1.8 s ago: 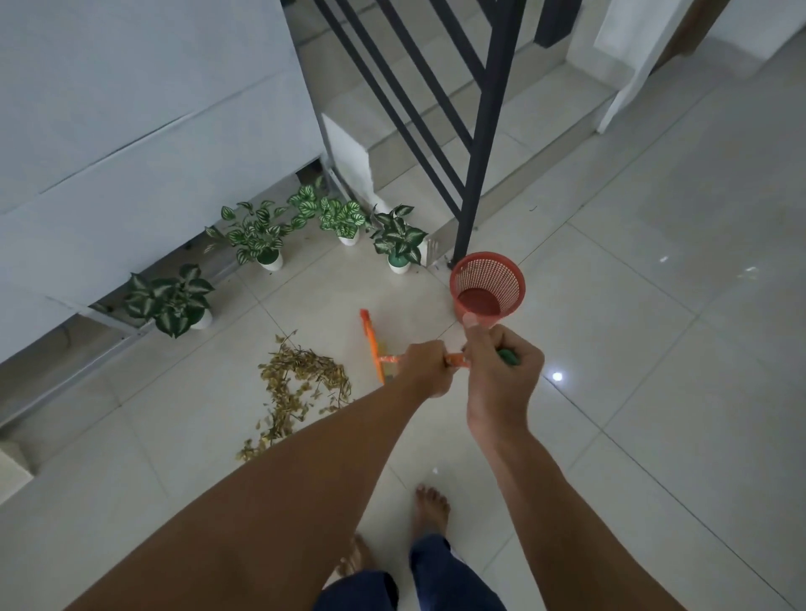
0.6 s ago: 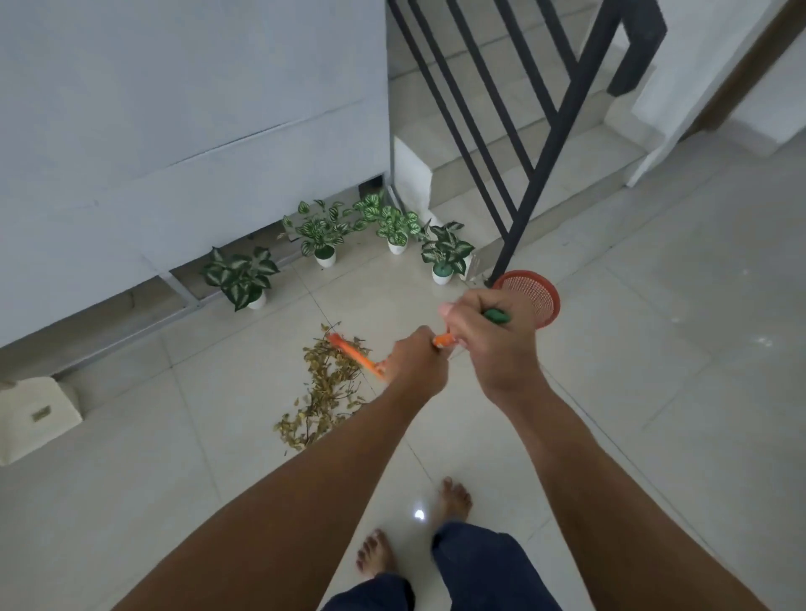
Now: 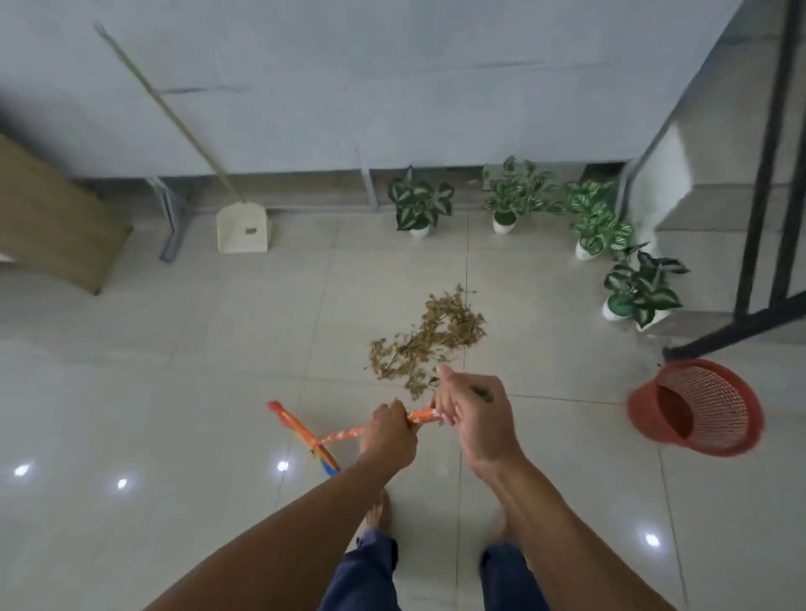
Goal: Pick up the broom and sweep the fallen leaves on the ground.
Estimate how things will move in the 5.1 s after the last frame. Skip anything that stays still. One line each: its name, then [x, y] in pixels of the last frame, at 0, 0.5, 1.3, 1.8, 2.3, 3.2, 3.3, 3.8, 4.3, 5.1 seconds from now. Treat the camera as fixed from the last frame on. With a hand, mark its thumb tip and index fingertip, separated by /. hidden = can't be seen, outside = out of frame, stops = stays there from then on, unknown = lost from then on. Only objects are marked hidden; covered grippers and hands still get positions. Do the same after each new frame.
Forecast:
orange broom: [348, 433] [480, 379] [497, 362] [493, 352] [376, 352] [397, 308] [413, 302] [451, 294] [529, 274] [511, 288]
left hand: [415, 418]/[402, 422] [558, 358]/[541, 362] [545, 330]/[537, 334] [539, 333]/[538, 339] [420, 361]/[425, 371] [455, 332]/[457, 337] [484, 325]/[481, 328] [496, 325]/[492, 329] [560, 318]/[556, 322] [532, 329]/[518, 333]
right hand: [443, 365]/[461, 420] [648, 275]/[671, 332] [614, 236]/[653, 295] [603, 249]/[641, 308] [449, 317]/[455, 366] [488, 260]/[472, 303] [533, 247]/[511, 286] [573, 279]/[549, 314] [698, 299]/[677, 316] [642, 312]/[612, 324]

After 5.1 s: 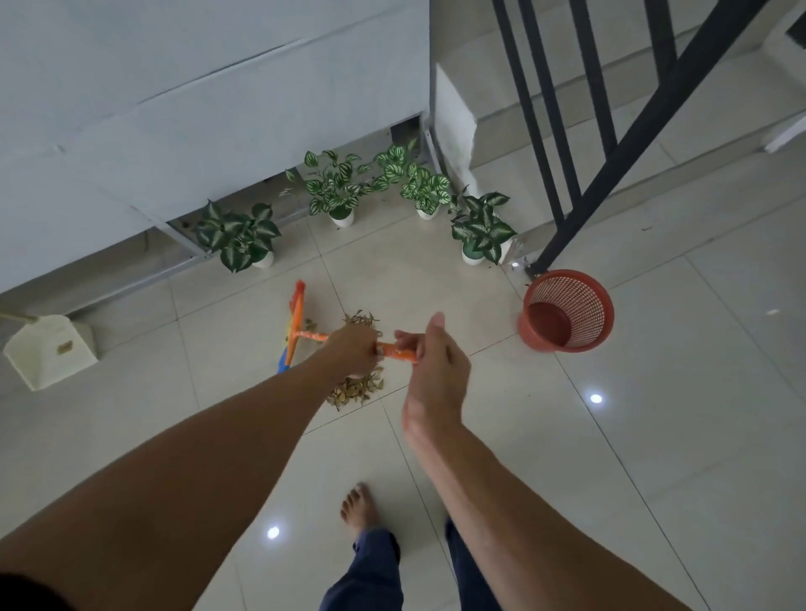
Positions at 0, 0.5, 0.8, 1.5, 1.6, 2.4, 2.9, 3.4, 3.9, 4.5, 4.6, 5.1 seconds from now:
orange broom: [317, 336] [258, 388] [244, 392] [218, 406] [235, 392] [299, 451] [335, 388] [346, 401] [336, 418] [326, 356] [341, 360] [326, 386]
left hand: [375, 350]/[366, 359] [359, 385]/[354, 383] [332, 397]/[332, 398] [321, 405]/[313, 413] [329, 398]/[321, 406] [380, 421]/[380, 422] [410, 331]/[406, 348] [396, 350]/[400, 358] [385, 360]/[391, 367] [425, 317]/[423, 324] [454, 336]/[449, 342] [411, 420]/[394, 429]
right hand: [437, 316]/[404, 357] [423, 348]/[403, 394] [362, 372]/[327, 419] [358, 380]/[323, 431] [365, 382]/[328, 431] [404, 371]/[412, 428] [433, 287]/[483, 338] [381, 307]/[428, 346] [362, 312]/[419, 346] [472, 236]/[502, 319] [513, 261]/[521, 354] [408, 447]/[338, 501]

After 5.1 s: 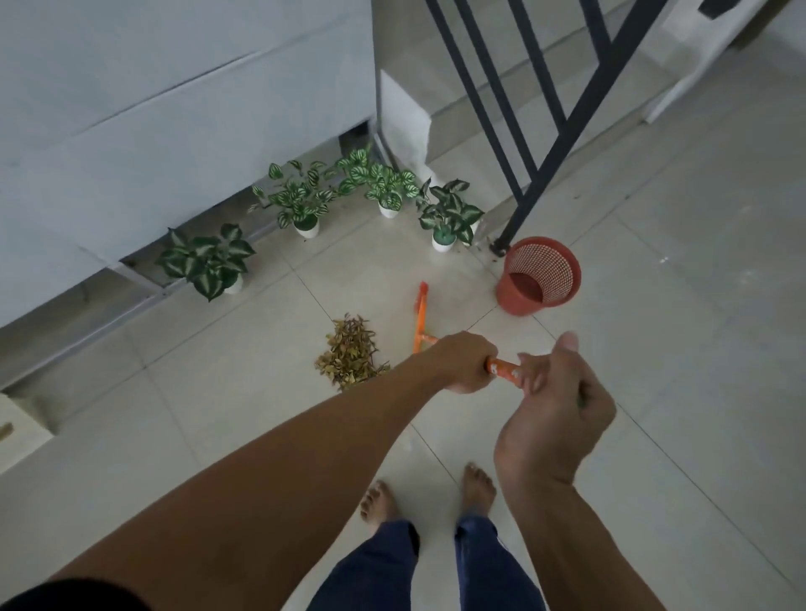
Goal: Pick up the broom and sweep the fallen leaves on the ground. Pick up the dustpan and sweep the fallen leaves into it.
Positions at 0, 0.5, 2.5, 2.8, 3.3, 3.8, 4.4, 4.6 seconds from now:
orange broom: [428, 340] [404, 347] [371, 342] [437, 327] [301, 419] [29, 559] outside outside
left hand: [489, 365]/[477, 375] [483, 365]/[476, 376] [432, 315]/[437, 328] [479, 316]/[479, 321] [372, 394]/[374, 388] [77, 563]/[40, 533] outside outside
right hand: [563, 341]/[535, 391] [594, 342]/[557, 395] [438, 316]/[478, 356] [641, 245]/[612, 351] [373, 415]/[395, 406] [92, 547]/[85, 555] outside outside

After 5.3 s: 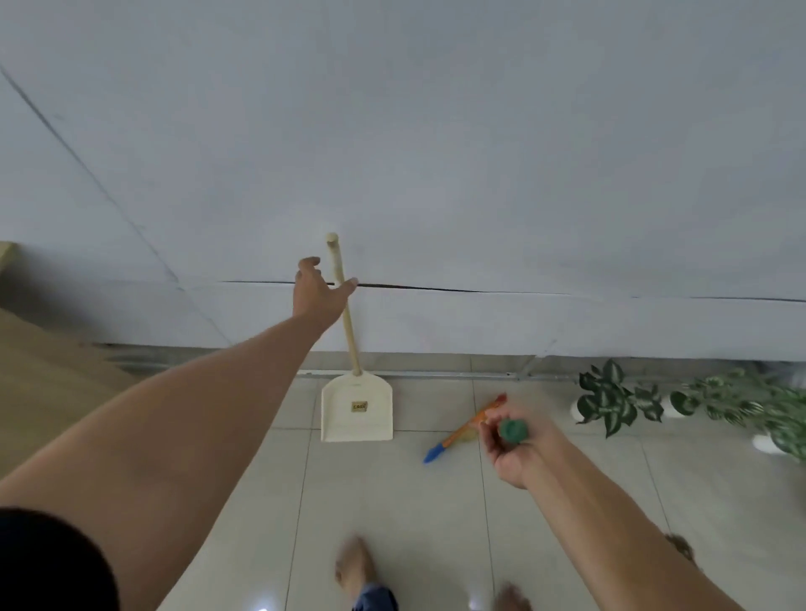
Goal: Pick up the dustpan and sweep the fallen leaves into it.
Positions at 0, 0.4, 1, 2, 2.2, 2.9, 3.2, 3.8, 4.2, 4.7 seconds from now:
orange broom: [472, 425] [461, 398] [521, 441] outside outside outside outside outside outside outside
cream long-handled dustpan: [358, 403] [358, 405] [369, 405] [476, 562] outside outside outside outside [619, 602] [611, 599]
left hand: [355, 279]/[316, 262] [344, 255]/[329, 245] [376, 286]/[368, 285] outside outside outside outside outside outside outside
right hand: [484, 423]/[486, 414] [467, 409]/[466, 398] [528, 450]/[523, 436] outside outside outside outside outside outside outside

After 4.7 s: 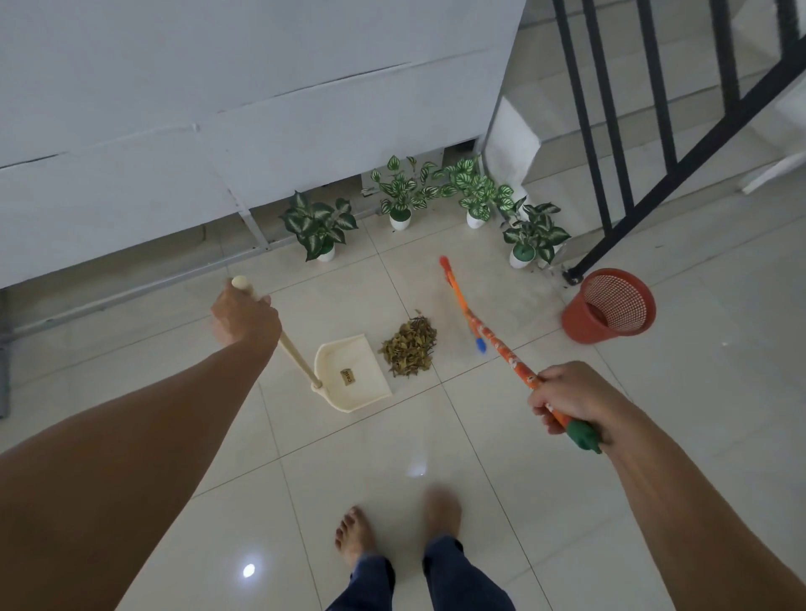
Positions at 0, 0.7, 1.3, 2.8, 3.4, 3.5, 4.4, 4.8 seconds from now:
orange broom: [506, 354] [484, 363] [485, 368] [403, 432] [412, 437] [404, 443] [421, 391] [394, 364]
cream long-handled dustpan: [349, 373] [356, 371] [370, 374] [330, 407] [337, 405] [337, 404] [346, 391] [325, 415]
pile of dry leaves: [409, 345] [409, 345] [409, 345] [345, 376] [350, 377] [343, 380] [341, 382] [321, 407]
left hand: [261, 298]/[245, 292] [267, 292]/[250, 287] [279, 297]/[263, 287] [273, 314]/[258, 308] [282, 316]/[268, 306] [284, 316]/[270, 306] [240, 326]/[221, 319] [199, 370]/[185, 367]
right hand: [539, 409]/[533, 405] [556, 425]/[534, 408] [572, 420]/[539, 396] [475, 518]/[466, 470] [456, 506]/[451, 466] [462, 515]/[451, 473] [482, 441]/[456, 412] [434, 390]/[434, 386]

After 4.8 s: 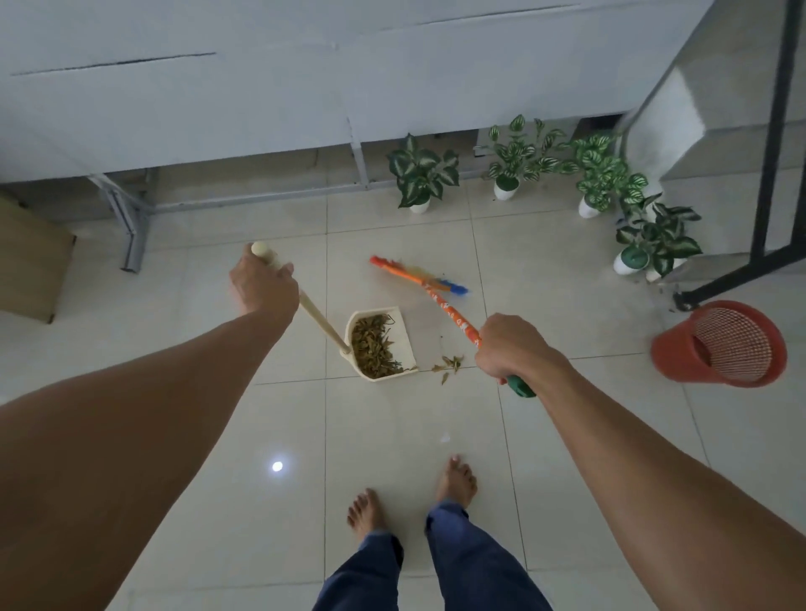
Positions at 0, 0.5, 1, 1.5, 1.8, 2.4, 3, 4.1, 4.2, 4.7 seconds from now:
orange broom: [456, 316] [430, 319] [456, 395] [465, 432] [485, 464] [443, 427] [442, 432] [380, 433] [387, 427] [392, 396]
cream long-handled dustpan: [377, 344] [369, 363] [363, 368] [368, 373] [372, 370] [362, 366] [356, 366] [351, 371] [354, 370] [315, 383]
pile of dry leaves: [374, 346] [359, 369] [353, 374] [360, 380] [366, 373] [357, 368] [351, 369] [349, 374] [351, 374] [309, 388]
left hand: [281, 265]/[270, 259] [270, 287]/[257, 278] [285, 288]/[273, 276] [286, 338]/[278, 321] [354, 473]/[344, 459] [353, 473]/[347, 460] [357, 466]/[353, 447] [351, 485]/[351, 460] [353, 487]/[351, 461] [212, 311]/[200, 308]
right hand: [489, 354]/[490, 352] [468, 369]/[466, 365] [504, 449]/[500, 451] [505, 484]/[502, 483] [498, 556]/[494, 530] [470, 503]/[467, 486] [490, 515]/[479, 495] [413, 507]/[407, 478] [421, 505]/[420, 466] [416, 461]/[413, 448]

